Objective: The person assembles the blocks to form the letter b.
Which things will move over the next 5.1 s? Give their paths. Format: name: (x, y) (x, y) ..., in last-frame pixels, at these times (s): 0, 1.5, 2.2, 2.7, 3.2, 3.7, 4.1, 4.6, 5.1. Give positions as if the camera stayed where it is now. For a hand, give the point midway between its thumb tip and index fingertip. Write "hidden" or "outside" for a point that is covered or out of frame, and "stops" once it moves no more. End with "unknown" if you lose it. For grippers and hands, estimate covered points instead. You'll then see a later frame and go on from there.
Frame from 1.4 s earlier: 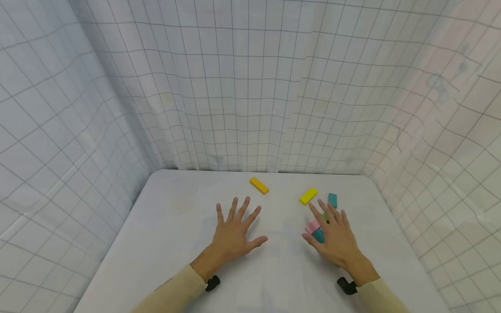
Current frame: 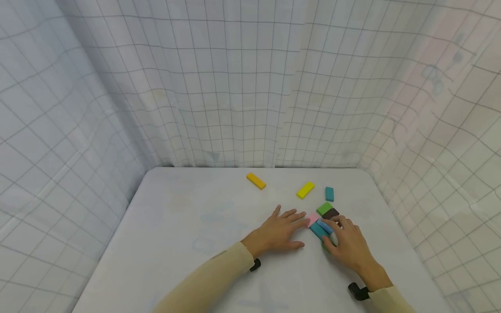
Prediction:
pink block: (312, 220) (281, 227) (265, 231) (257, 235) (255, 238) (253, 243) stops
left hand: (298, 232) (266, 238) (252, 237) (247, 236) (245, 241) (244, 248) (244, 252) stops

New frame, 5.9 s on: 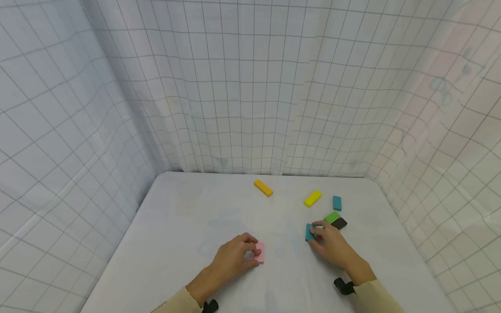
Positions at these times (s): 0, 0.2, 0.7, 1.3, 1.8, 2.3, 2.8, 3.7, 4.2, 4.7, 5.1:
teal block: (310, 232) (307, 231) (297, 228) (282, 227) (273, 226) (266, 228) (262, 229) (260, 233) stops
right hand: (301, 235) (299, 233) (289, 231) (275, 230) (267, 229) (259, 229) (255, 231) (254, 236) stops

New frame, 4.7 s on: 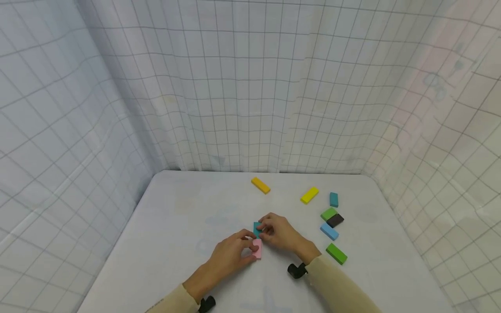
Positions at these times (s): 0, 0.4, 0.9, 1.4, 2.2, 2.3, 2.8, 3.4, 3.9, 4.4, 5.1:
orange block: (261, 185) (261, 185) (261, 185) (261, 185) (261, 185) (261, 186) (261, 188) (262, 192) (261, 198) (261, 207) (260, 209)
right hand: (252, 233) (252, 233) (255, 229) (259, 202) (257, 189) (256, 190) (258, 193) (259, 196) (258, 203) (255, 213) (251, 208)

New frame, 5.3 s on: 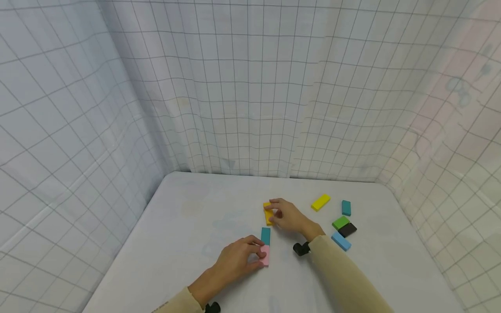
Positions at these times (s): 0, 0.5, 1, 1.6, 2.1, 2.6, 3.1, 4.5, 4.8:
right hand: (259, 213) (258, 215) (257, 216) (256, 218) (257, 218) (256, 218) (257, 216) (296, 202) (303, 200)

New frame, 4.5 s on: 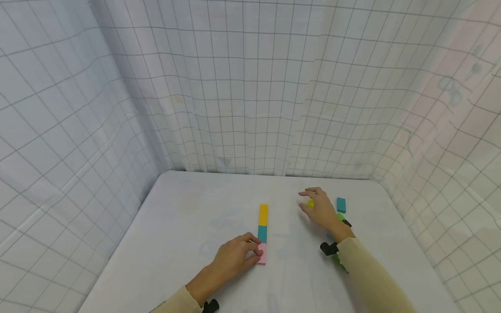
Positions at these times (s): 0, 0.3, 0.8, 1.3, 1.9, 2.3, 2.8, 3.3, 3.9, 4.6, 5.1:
yellow block: (312, 203) (312, 203) (312, 203) (315, 200) (316, 200) (316, 200) (316, 200) (313, 200) (305, 198) (288, 194) (277, 191)
right hand: (292, 200) (299, 198) (304, 199) (305, 200) (306, 200) (306, 201) (306, 201) (304, 201) (296, 200) (279, 196) (267, 193)

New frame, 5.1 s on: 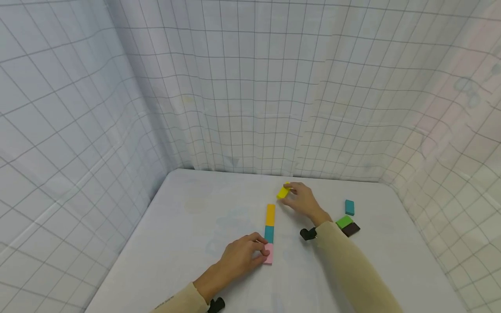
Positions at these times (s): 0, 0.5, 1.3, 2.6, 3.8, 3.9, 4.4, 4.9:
yellow block: (284, 191) (278, 191) (275, 195) stops
right hand: (274, 193) (268, 193) (265, 195) (264, 198) (263, 199) (263, 200) (264, 198) (270, 199)

